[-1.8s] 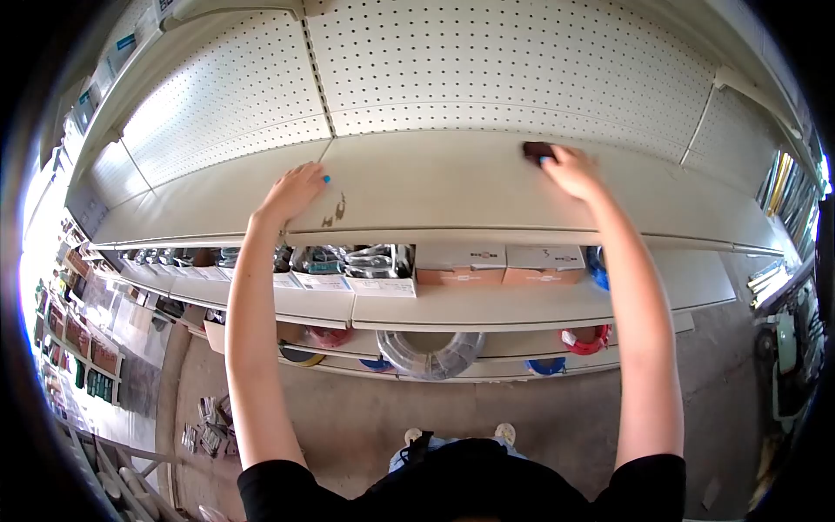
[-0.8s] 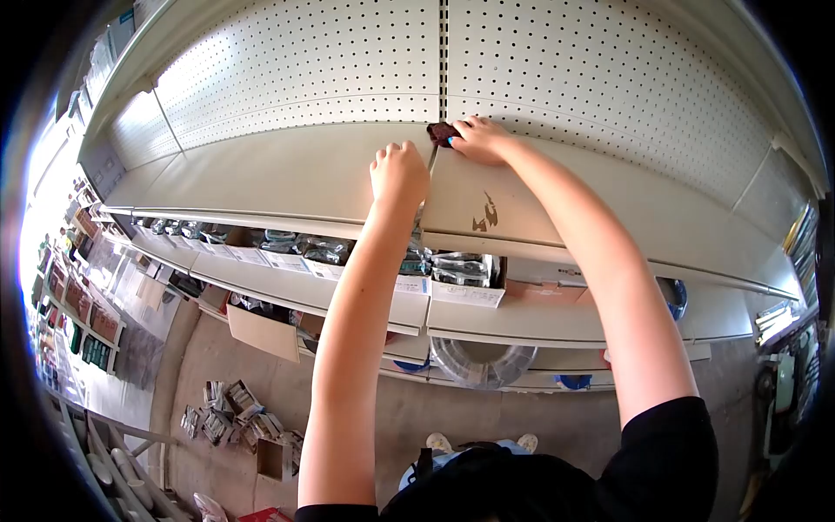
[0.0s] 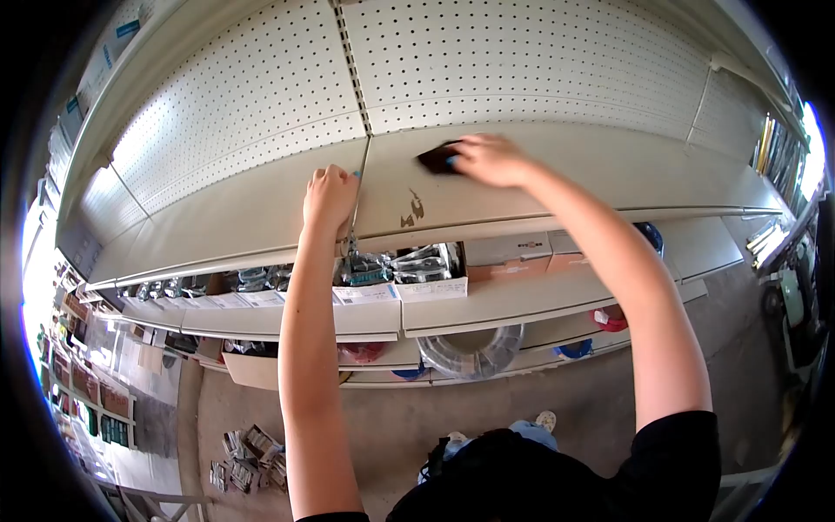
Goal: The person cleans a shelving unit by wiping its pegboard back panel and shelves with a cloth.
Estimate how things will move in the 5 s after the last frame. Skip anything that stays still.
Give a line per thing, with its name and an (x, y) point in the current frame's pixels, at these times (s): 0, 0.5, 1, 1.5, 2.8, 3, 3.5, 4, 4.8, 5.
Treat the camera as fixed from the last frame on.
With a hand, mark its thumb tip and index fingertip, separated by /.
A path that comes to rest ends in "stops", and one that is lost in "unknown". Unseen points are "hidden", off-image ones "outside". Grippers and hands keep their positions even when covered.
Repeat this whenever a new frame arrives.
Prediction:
dark brown cloth: (441, 158) (575, 142) (368, 209) (606, 168) (649, 181) (678, 179) (706, 168) (725, 194) (683, 210) (694, 211)
left hand: (350, 176)/(343, 177) (372, 177)/(352, 175) (353, 178)/(350, 176) (367, 181)/(352, 171) (573, 186)/(552, 179) (623, 186)/(604, 178) (646, 192)/(635, 180) stops
right hand: (452, 161)/(449, 145) (583, 145)/(583, 134) (367, 230)/(365, 204) (617, 177)/(617, 164) (659, 193)/(648, 176) (689, 185)/(684, 171) (714, 173)/(711, 165) (735, 195)/(728, 188) (679, 227)/(685, 209) (695, 224)/(699, 210)

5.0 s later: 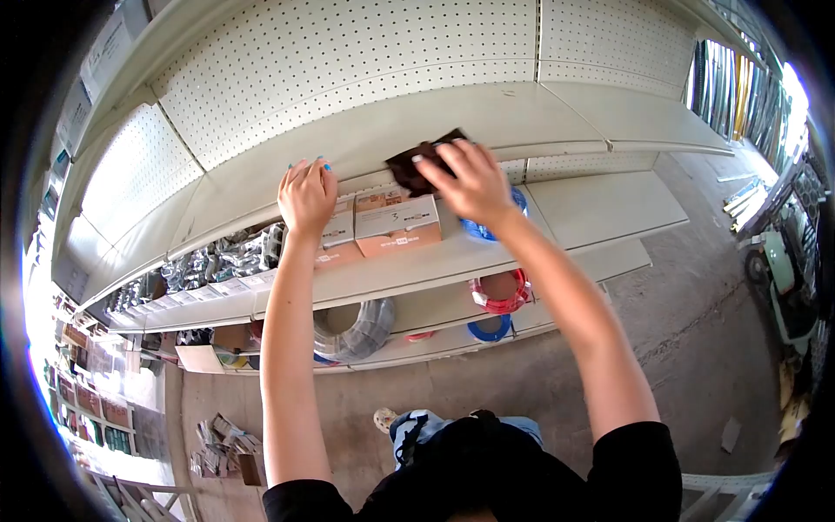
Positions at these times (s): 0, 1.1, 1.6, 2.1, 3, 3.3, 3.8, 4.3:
dark brown cloth: (420, 164) (358, 187) (345, 192) (233, 225) (176, 248) (175, 248) (268, 210) (245, 220)
left hand: (324, 170)/(322, 163) (331, 177)/(326, 160) (304, 193)/(297, 171) (218, 230)/(210, 208) (196, 258)/(176, 233) (187, 244)/(176, 230) (311, 191)/(301, 172) (259, 217)/(251, 197)
right hand: (439, 180)/(422, 161) (377, 204)/(352, 172) (367, 193)/(332, 169) (244, 219)/(230, 207) (225, 243)/(211, 203) (323, 205)/(312, 161) (329, 189)/(289, 149) (330, 183)/(295, 146)

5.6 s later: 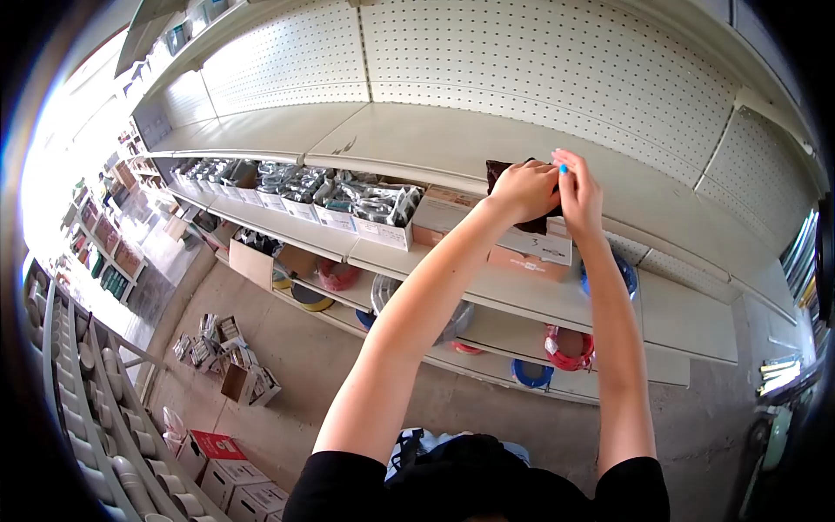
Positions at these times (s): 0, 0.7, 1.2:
dark brown cloth: (522, 196) (401, 171) (304, 164)
left hand: (558, 188)/(555, 180) (397, 186)/(397, 156) (297, 175)/(294, 157)
right hand: (562, 167)/(561, 149) (429, 177)/(418, 150) (318, 165)/(309, 150)

